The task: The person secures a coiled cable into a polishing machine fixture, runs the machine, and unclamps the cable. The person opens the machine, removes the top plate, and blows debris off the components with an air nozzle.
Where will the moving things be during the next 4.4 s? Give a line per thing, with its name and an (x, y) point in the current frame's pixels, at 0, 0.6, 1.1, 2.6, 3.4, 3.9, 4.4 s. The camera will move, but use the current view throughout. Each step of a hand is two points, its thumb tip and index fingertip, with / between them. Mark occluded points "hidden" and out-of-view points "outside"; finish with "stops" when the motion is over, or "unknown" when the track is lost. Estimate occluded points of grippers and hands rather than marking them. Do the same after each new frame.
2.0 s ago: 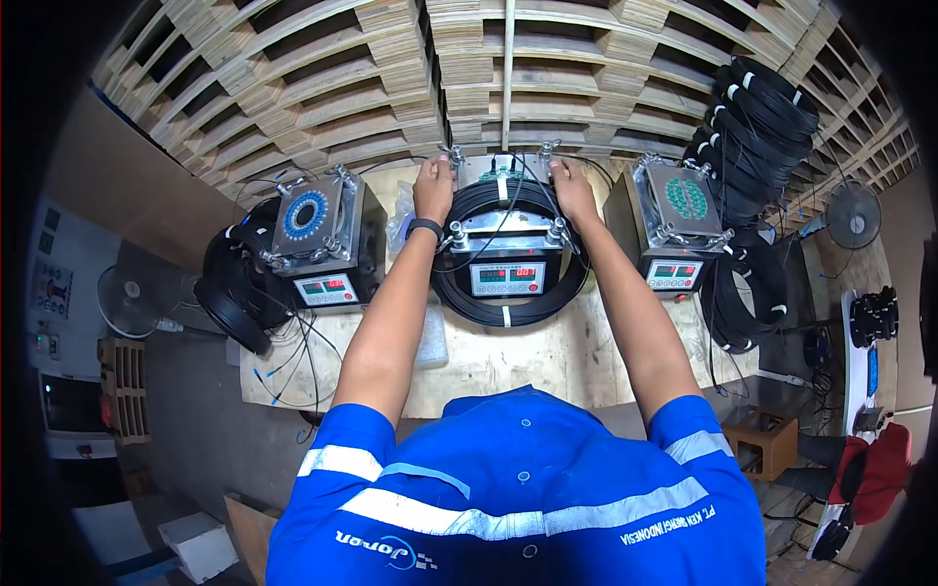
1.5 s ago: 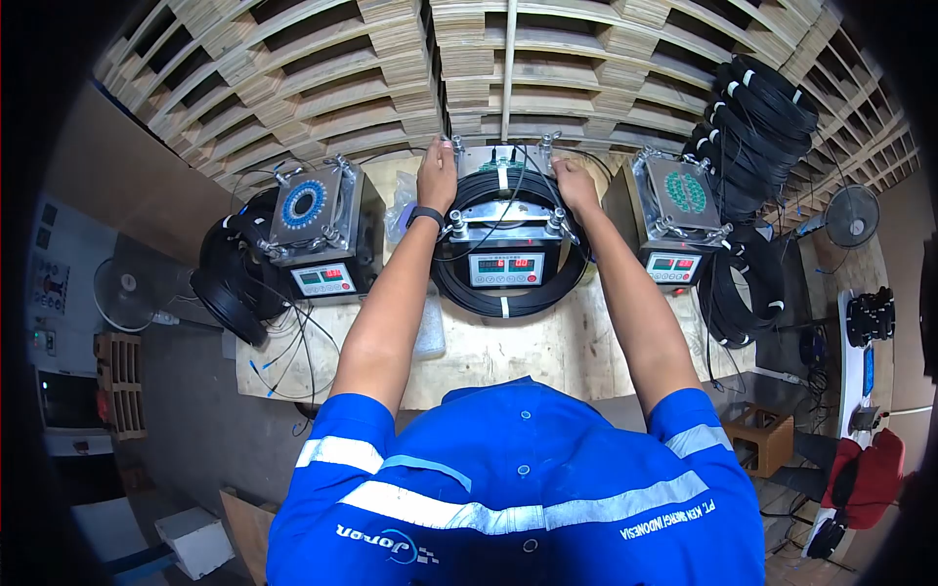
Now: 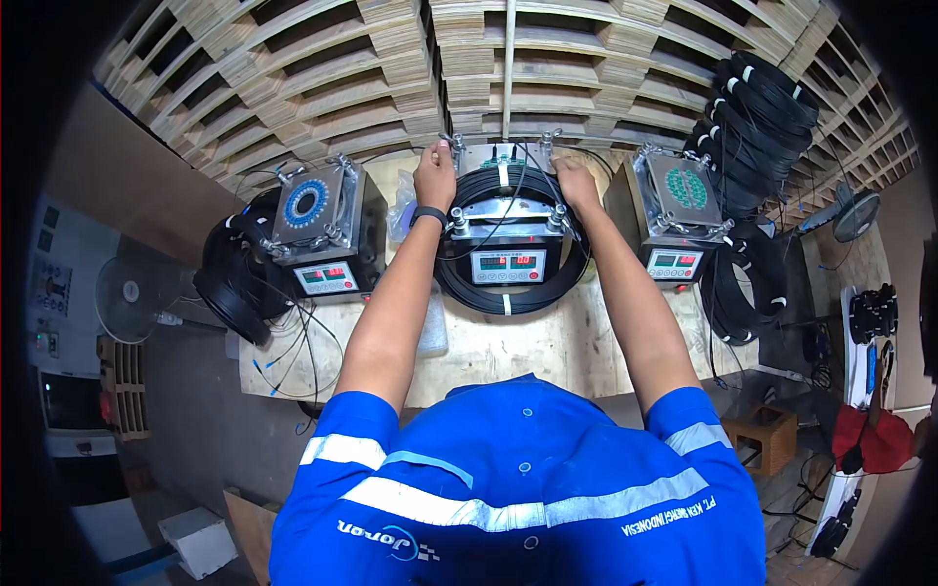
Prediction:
left hand: (445, 142)/(444, 148) (448, 145)/(448, 149) (449, 145)/(445, 147) (467, 142)/(453, 137) (466, 144)/(456, 133) (452, 133)/(449, 139) (452, 133)/(448, 136)
right hand: (553, 157)/(554, 161) (558, 157)/(559, 164) (560, 152)/(560, 159) (541, 140)/(547, 135) (549, 125)/(547, 118) (555, 126)/(553, 136) (552, 122)/(551, 135)

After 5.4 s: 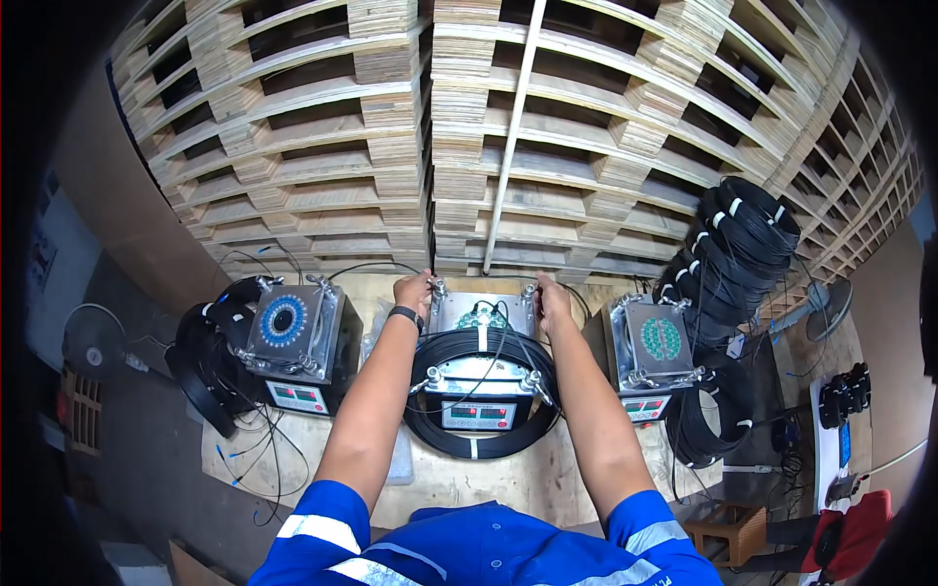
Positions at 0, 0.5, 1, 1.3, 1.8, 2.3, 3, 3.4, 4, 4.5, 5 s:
left hand: (426, 268)/(428, 274) (429, 267)/(434, 271) (426, 270)/(433, 272) (430, 264)/(432, 272) (431, 269)/(434, 274) (428, 268)/(431, 273) (433, 268)/(438, 275) (433, 266)/(440, 273) (433, 264)/(439, 274) (445, 256)/(444, 271) (444, 259)/(443, 273)
right hand: (542, 272)/(537, 278) (539, 275)/(539, 285) (543, 277)/(537, 285) (542, 274)/(537, 279) (543, 273)/(536, 275) (546, 269)/(537, 279) (542, 271)/(535, 280) (543, 272)/(533, 276) (523, 266)/(525, 277) (530, 268)/(533, 281) (542, 268)/(528, 272)

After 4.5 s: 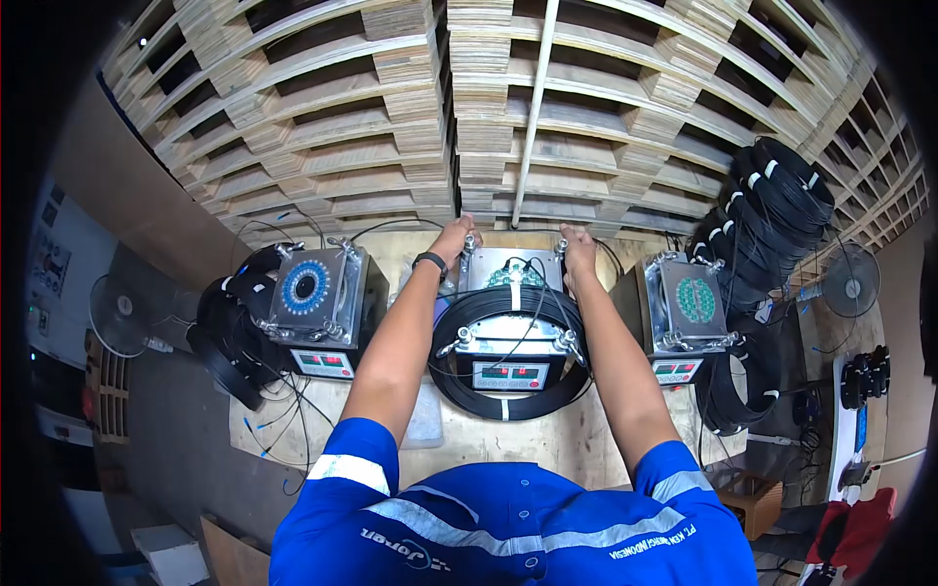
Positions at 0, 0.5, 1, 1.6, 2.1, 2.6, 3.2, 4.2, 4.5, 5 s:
left hand: (472, 211)/(472, 227) (471, 214)/(471, 229) (470, 213)/(473, 227) (452, 226)/(454, 226) (455, 227)/(463, 231) (462, 219)/(470, 224) (455, 220)/(461, 223) (435, 366)/(426, 367) (432, 358)/(433, 367) (443, 350)/(468, 354)
right hand: (562, 222)/(566, 236) (575, 222)/(560, 226) (569, 226)/(562, 230) (578, 233)/(565, 238) (579, 233)/(566, 239) (573, 224)/(562, 233) (574, 225)/(564, 234) (619, 372)/(605, 383) (604, 366)/(601, 363) (573, 354)/(569, 357)

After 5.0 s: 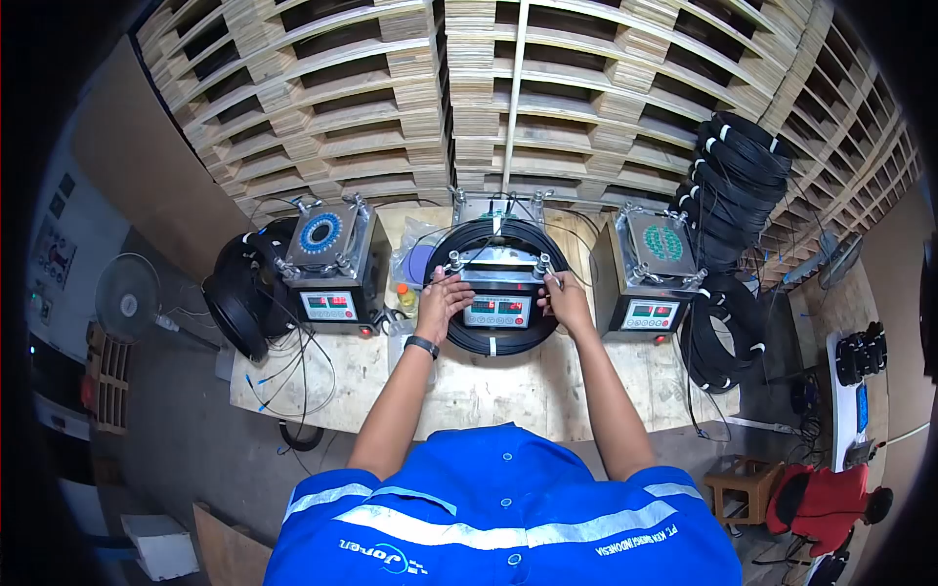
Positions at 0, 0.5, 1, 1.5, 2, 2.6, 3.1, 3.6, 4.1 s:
left hand: (436, 267)/(458, 278) (440, 265)/(448, 279) (450, 273)/(447, 277) (449, 276)/(449, 283) (453, 279)/(445, 295) (443, 272)/(433, 277) stops
right hand: (548, 275)/(547, 282) (551, 272)/(550, 288) (551, 274)/(541, 293) (551, 275)/(542, 289) (554, 275)/(544, 294) (562, 268)/(553, 291) stops

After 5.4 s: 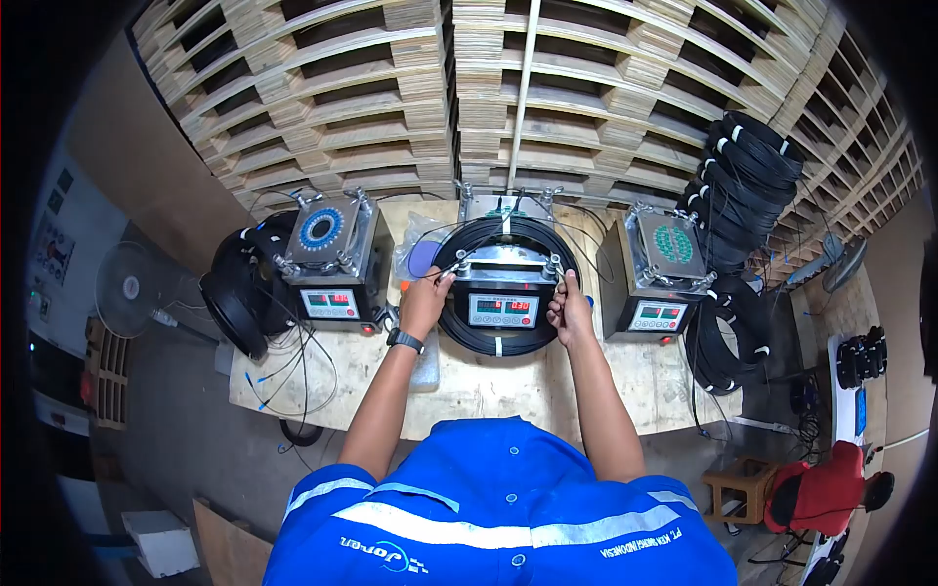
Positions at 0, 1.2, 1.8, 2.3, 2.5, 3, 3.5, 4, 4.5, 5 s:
metal clamp lever: (466, 190) (466, 190) (466, 190) (466, 190) (466, 190) (485, 191) stops
metal clamp lever: (548, 193) (548, 193) (547, 189) (531, 191) stops
left hand: (452, 276)/(440, 283) (481, 210)/(474, 204) (468, 176)/(451, 180) (464, 178)/(454, 181) (466, 176)/(462, 183) (491, 186)/(490, 198) (497, 194)/(488, 197) stops
right hand: (572, 271)/(561, 290) (533, 219)/(535, 209) (543, 182)/(554, 180) (533, 177)/(525, 191) (531, 179)/(525, 192) (528, 186)/(526, 192) (520, 191)/(529, 196) stops

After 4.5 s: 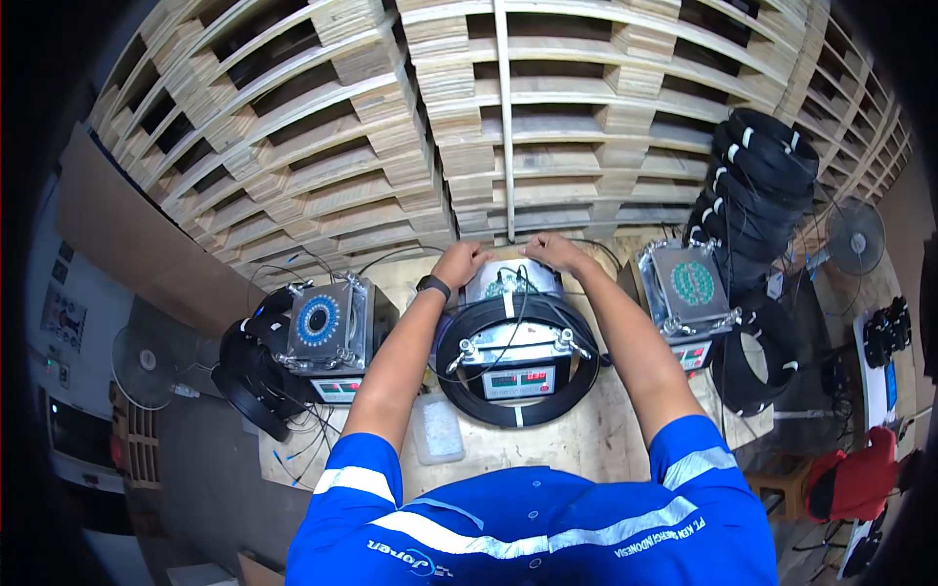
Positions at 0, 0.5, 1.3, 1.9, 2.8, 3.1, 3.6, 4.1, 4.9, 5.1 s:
metal clamp lever: (482, 252) (483, 252) (482, 255) (465, 266) (465, 266) (465, 266) (465, 266) (465, 266) hidden hidden
metal clamp lever: (528, 248) (528, 248) (527, 248) (548, 250) stops
metal clamp lever: (465, 350) (465, 350) (465, 350) (465, 350) (464, 346) (468, 352) (472, 345) (483, 369) hidden hidden
left hand: (491, 253)/(476, 259) (492, 258)/(483, 259) (494, 257)/(478, 255) (435, 386)/(431, 389) (457, 360)/(461, 375) (472, 363)/(489, 383) (495, 345)/(505, 367) (492, 381)/(482, 391) (500, 281)/(495, 277) (499, 280)/(495, 276)
right hand: (519, 252)/(531, 257) (518, 251)/(529, 256) (520, 246)/(528, 254) (664, 358)/(653, 359) (576, 365)/(585, 361) (576, 361)/(584, 360) (535, 340)/(523, 351) (547, 337)/(562, 339) (515, 278)/(523, 269) (514, 275)/(522, 270)

